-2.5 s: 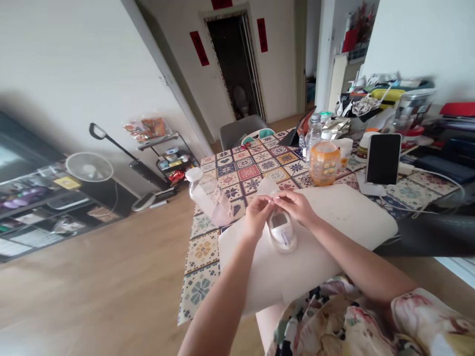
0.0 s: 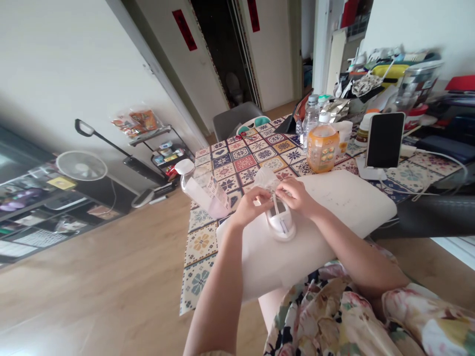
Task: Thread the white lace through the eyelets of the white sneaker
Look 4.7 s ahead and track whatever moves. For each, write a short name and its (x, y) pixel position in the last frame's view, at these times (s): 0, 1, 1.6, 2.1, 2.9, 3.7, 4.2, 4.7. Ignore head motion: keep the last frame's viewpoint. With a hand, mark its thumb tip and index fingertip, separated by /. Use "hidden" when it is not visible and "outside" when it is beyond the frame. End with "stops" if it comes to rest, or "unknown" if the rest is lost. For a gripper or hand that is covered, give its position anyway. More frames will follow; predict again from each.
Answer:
white shoelace: (274, 200) (284, 206) (272, 192) (270, 193) (272, 193) (272, 193) (270, 195) (268, 197)
left hand: (273, 204)/(269, 200) (276, 203)/(267, 204) (248, 186)/(250, 197) (215, 190)/(223, 194) (261, 202)/(260, 200) (275, 197)/(271, 196) (274, 196)/(273, 195) (270, 194)/(264, 196)
right hand: (275, 192)/(276, 196) (282, 199)/(279, 199) (285, 184)/(287, 190) (313, 157)/(312, 178) (292, 177)/(291, 174) (276, 193)/(274, 194) (280, 192)/(281, 188) (274, 199)/(277, 202)

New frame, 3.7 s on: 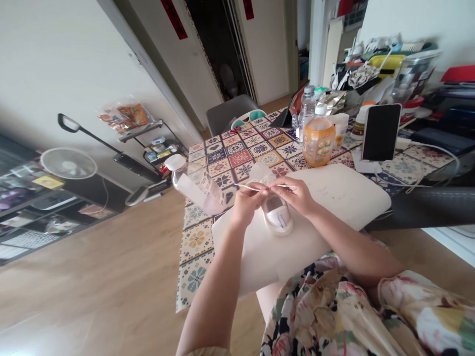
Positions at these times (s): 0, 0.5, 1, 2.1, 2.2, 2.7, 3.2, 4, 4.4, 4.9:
left hand: (271, 192)/(266, 191) (269, 192)/(269, 191) (266, 189)/(260, 192) (256, 187)/(255, 198) (259, 191)/(255, 204) (250, 192)/(250, 198) (268, 191)/(265, 189) (271, 190)/(265, 189) (269, 189)/(264, 187) (268, 187)/(264, 188)
right hand: (272, 188)/(270, 189) (276, 187)/(277, 183) (269, 195)/(272, 197) (278, 186)/(282, 192) (275, 186)/(283, 195) (281, 187)/(281, 192) (269, 185)/(266, 184) (271, 181)/(272, 180) (270, 188)/(270, 188) (269, 191)/(268, 189)

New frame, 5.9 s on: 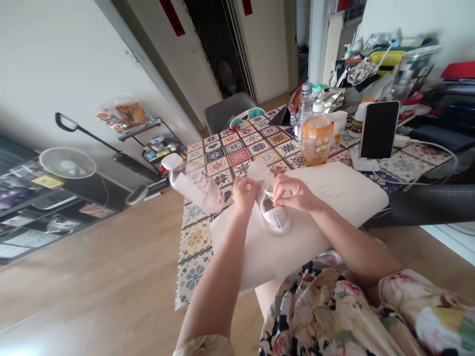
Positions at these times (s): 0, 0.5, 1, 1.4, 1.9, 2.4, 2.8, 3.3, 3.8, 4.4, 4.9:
left hand: (259, 182)/(256, 185) (262, 190)/(260, 191) (266, 195)/(264, 194) (268, 195)/(263, 194) (256, 190)/(258, 194) (213, 186)/(233, 183) (210, 186)/(232, 183) (208, 187)/(228, 183) (209, 186)/(227, 183) (214, 190)/(223, 191) (270, 196)/(268, 191)
right hand: (271, 204)/(278, 206) (269, 194)/(273, 194) (291, 178)/(294, 188) (276, 195)/(273, 192) (272, 192)/(270, 189) (268, 194)/(270, 193) (282, 179)/(283, 180) (297, 169)/(296, 170) (304, 166)/(300, 166) (308, 155)/(296, 155) (270, 192)/(268, 195)

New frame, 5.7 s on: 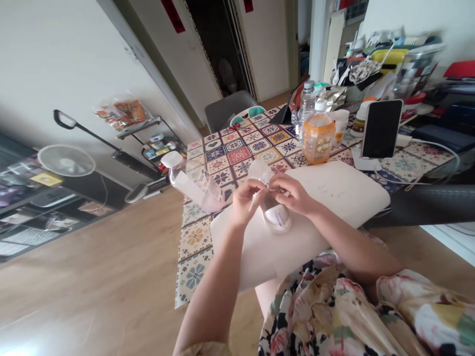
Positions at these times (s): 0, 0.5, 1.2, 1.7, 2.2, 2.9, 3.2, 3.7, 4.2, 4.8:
left hand: (269, 191)/(264, 191) (268, 190)/(264, 191) (267, 186)/(261, 189) (235, 174)/(232, 182) (258, 193)/(254, 198) (248, 191)/(247, 197) (249, 192)/(250, 193) (247, 189)/(249, 191) (252, 187)/(251, 186) (258, 187)/(256, 186)
right hand: (272, 193)/(270, 194) (269, 191)/(267, 187) (271, 192)/(272, 192) (320, 154)/(317, 166) (278, 185)/(292, 193) (280, 184)/(284, 191) (294, 171)/(297, 183) (318, 161)/(320, 168) (275, 192)/(283, 195) (280, 193)/(287, 199)

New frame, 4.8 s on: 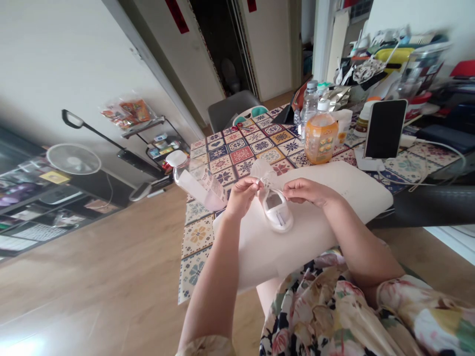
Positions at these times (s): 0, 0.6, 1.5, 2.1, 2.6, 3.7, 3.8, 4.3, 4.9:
white shoelace: (267, 187) (269, 184) (267, 182) (269, 183) (268, 183) (283, 193) (279, 196) (273, 190) (273, 190)
left hand: (260, 186)/(258, 185) (270, 190)/(265, 182) (269, 185)/(264, 184) (270, 185)/(266, 186) (266, 182)/(261, 189) (274, 195)/(268, 190) (274, 194)/(268, 191) (278, 193)/(267, 193) (277, 194)/(268, 195)
right hand: (282, 193)/(288, 199) (270, 184)/(267, 184) (269, 187)/(269, 184) (270, 189)/(271, 188) (272, 195)/(272, 198) (317, 191)/(309, 195) (301, 180)/(299, 194) (279, 194)/(273, 190) (278, 193)/(275, 192)

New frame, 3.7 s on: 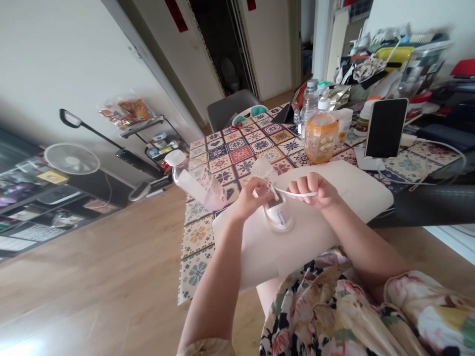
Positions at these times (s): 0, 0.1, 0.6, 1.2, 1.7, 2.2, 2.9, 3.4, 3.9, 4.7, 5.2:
white shoelace: (284, 193) (279, 196) (273, 190) (273, 190) (268, 185) (267, 183) (270, 184) (269, 183) (266, 193) (263, 186) (270, 178)
left hand: (274, 195)/(268, 190) (274, 194)/(268, 190) (278, 193)/(267, 193) (278, 194)/(268, 194) (250, 181)/(251, 192) (214, 178)/(229, 185) (272, 191)/(270, 182) (274, 191)/(270, 187) (280, 196)/(274, 193) (266, 181)/(261, 184) (243, 173)/(241, 177)
right hand: (318, 191)/(310, 195) (301, 180)/(299, 194) (279, 194)/(273, 190) (278, 193)/(275, 192) (279, 182)/(281, 185) (302, 161)/(299, 176) (275, 188)/(275, 188) (277, 190)/(274, 193) (277, 185)/(280, 184) (276, 189)/(269, 190) (291, 169)/(288, 173)

